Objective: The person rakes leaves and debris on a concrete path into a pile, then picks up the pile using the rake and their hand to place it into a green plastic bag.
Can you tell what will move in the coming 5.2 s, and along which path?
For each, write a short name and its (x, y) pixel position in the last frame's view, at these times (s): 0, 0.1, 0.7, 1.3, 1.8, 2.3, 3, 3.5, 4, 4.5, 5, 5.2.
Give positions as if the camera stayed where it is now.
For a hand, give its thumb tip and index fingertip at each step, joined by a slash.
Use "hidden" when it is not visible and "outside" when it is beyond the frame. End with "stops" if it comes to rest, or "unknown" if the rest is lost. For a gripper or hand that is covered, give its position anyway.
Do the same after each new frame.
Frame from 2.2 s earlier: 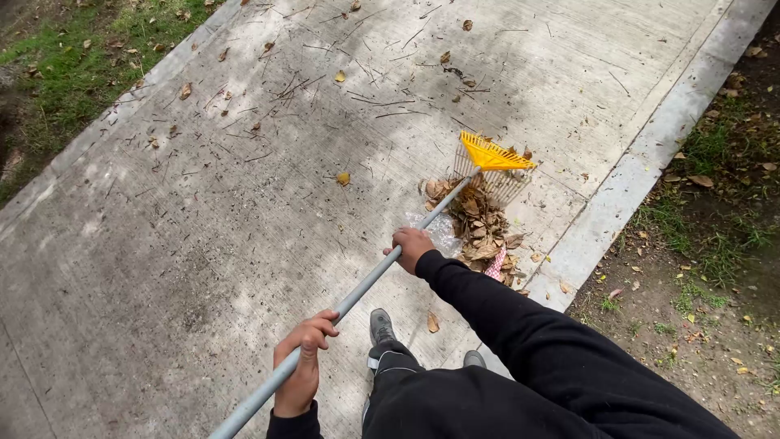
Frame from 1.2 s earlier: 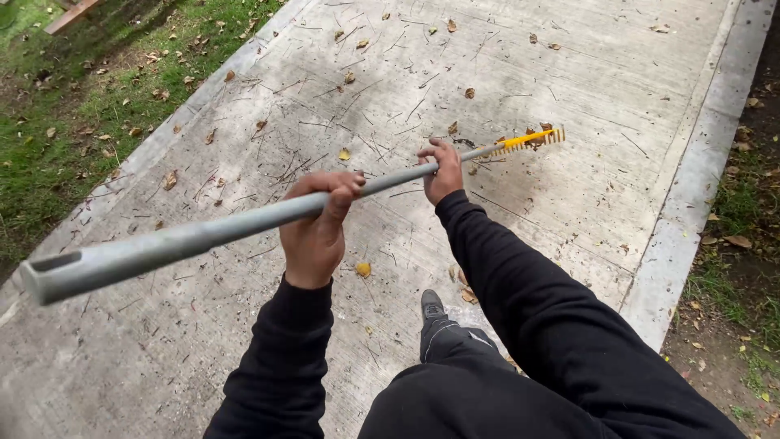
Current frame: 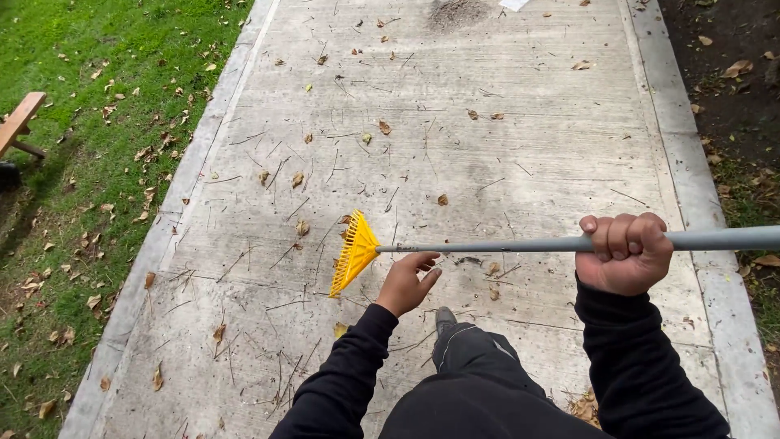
yellow rake with grey handle: (487, 246) (452, 208) (389, 20) outside outside outside outside outside outside outside outside outside
left hand: (439, 273)/(438, 257) (437, 234)/(435, 212) (382, 48)/(383, 45) outside outside outside outside outside outside outside outside outside
right hand: (653, 222)/(635, 257) (615, 183)/(595, 217) outside outside outside outside outside outside outside outside outside outside

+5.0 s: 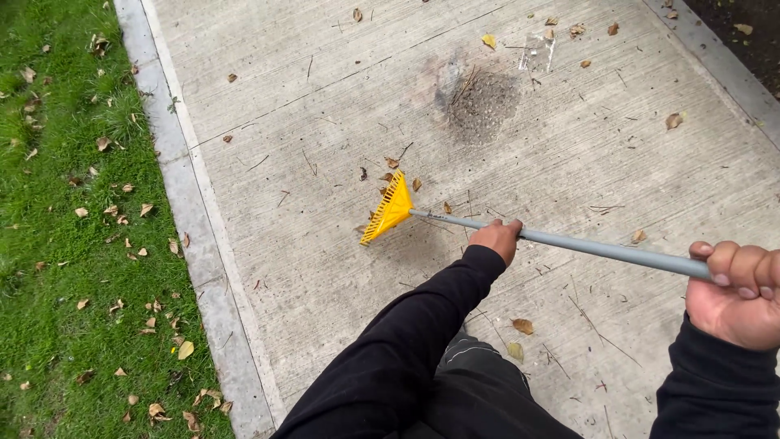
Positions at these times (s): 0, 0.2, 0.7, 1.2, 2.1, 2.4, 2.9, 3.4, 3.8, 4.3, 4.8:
yellow rake with grey handle: (536, 237) (469, 196) (351, 129) (382, 118) (222, 61) (266, 65) (386, 117) (576, 252) (503, 167) (499, 184) (666, 333)
left hand: (515, 231)/(516, 230) (447, 191)/(449, 190) (360, 148)/(363, 144) (362, 118)/(369, 119) (231, 87)/(234, 86) (276, 94)/(275, 93) (384, 134)/(384, 134) (551, 235)/(553, 237) (484, 169)/(484, 170) (476, 190)/(473, 189) (619, 315)/(615, 310)
right hand: outside/(762, 293) (639, 200)/(628, 233) (413, 94)/(414, 122) unknown

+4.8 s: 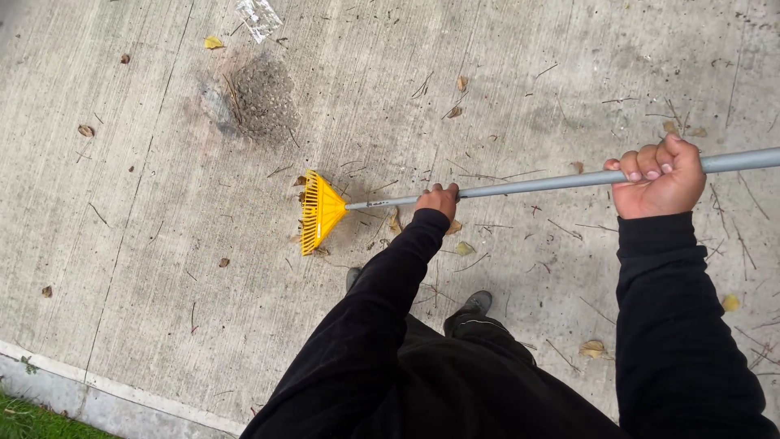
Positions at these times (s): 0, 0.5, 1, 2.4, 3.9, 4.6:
yellow rake with grey handle: (478, 191) (562, 196) (495, 200) (665, 115) outside outside
left hand: (456, 195)/(451, 193) (523, 196)/(522, 190) (465, 208)/(464, 206) (594, 134)/(592, 132) outside/(774, 79) (676, 28)/(672, 30)
right hand: (673, 139)/(671, 171) outside (668, 117)/(673, 142) outside outside outside

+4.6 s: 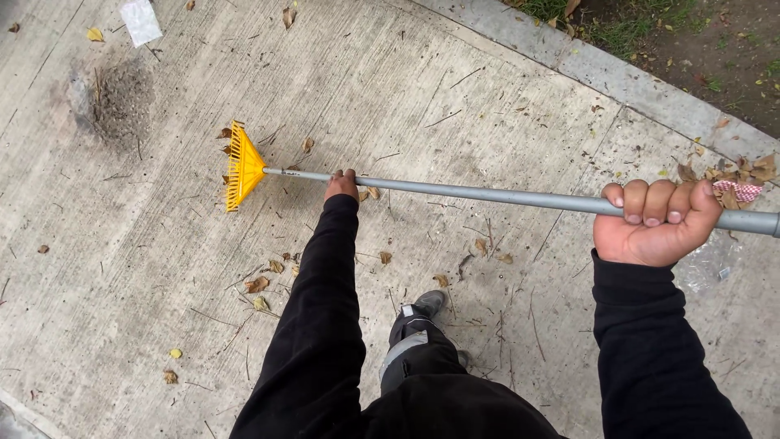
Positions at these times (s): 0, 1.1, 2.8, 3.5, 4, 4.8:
yellow rake with grey handle: (390, 184) (683, 252) outside (693, 404) (504, 328) (522, 304)
left hand: (353, 178)/(354, 178) (569, 222)/(566, 216) outside (552, 340)/(549, 332) (443, 305)/(439, 296) (464, 287)/(458, 284)
right hand: (705, 184)/(671, 224) outside outside outside (709, 300)/(702, 326) (705, 281)/(711, 299)

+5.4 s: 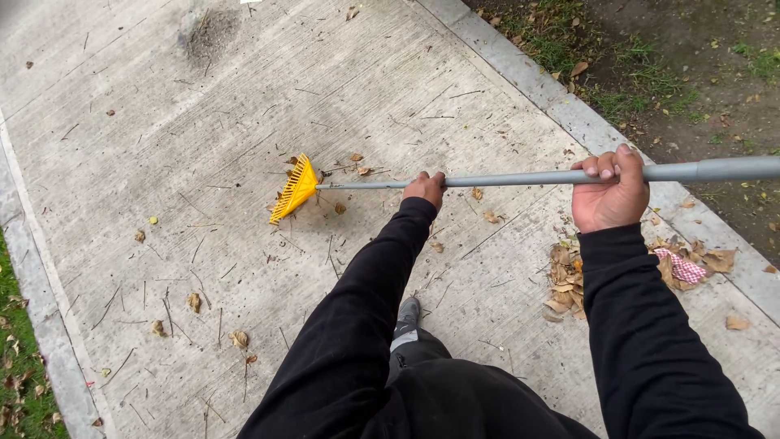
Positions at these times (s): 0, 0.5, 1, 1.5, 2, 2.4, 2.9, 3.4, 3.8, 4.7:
yellow rake with grey handle: (463, 182) (507, 204) (407, 186) (481, 200) (635, 248) (665, 247) (511, 165) (532, 166) (651, 212) outside
left hand: (444, 186)/(440, 183) (499, 211)/(498, 202) (393, 190)/(395, 187) (461, 205)/(462, 203) (598, 246)/(595, 245) (621, 241)/(620, 239) (486, 169)/(484, 167) (507, 172)/(503, 169) (615, 218)/(609, 213) outside
right hand: (623, 147)/(621, 175) (605, 178)/(592, 208) (507, 160)/(503, 186) (625, 173)/(619, 199) outside outside (625, 156)/(610, 177) (637, 147)/(634, 169) outside outside

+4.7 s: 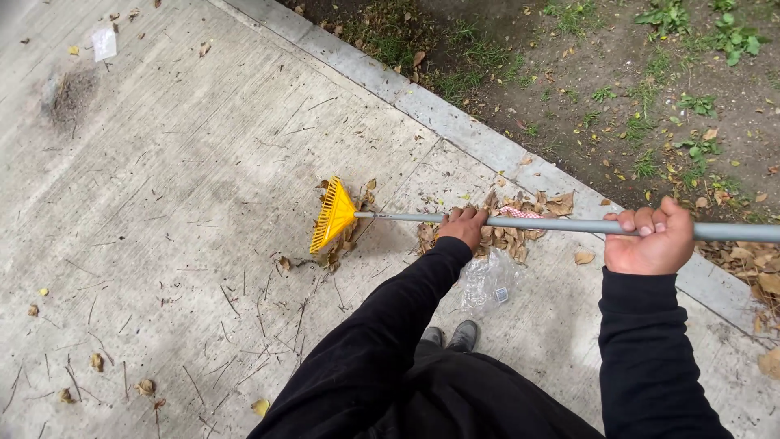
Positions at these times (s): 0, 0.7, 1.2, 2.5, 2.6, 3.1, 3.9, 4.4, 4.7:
yellow rake with grey handle: (502, 222) (389, 237) (546, 193) (700, 198) (741, 212) (690, 250) (387, 297) (179, 281) (46, 302)
pile of dry brown leaves: (497, 234) (497, 234) (497, 234) (570, 229) (588, 238) (447, 237) stops
left hand: (480, 223)/(485, 214) (379, 242)/(381, 236) (517, 202)/(515, 195) (659, 211)/(656, 199) (701, 223)/(696, 211) (628, 248)/(627, 246) (366, 285)/(365, 273) (199, 273)/(200, 263) (86, 288)/(88, 281)
right hand: (670, 197)/(665, 227) (476, 197)/(482, 219) (698, 127)/(704, 152) outside outside outside (518, 263)/(534, 288) (197, 249)/(225, 264) (31, 283)/(48, 299)

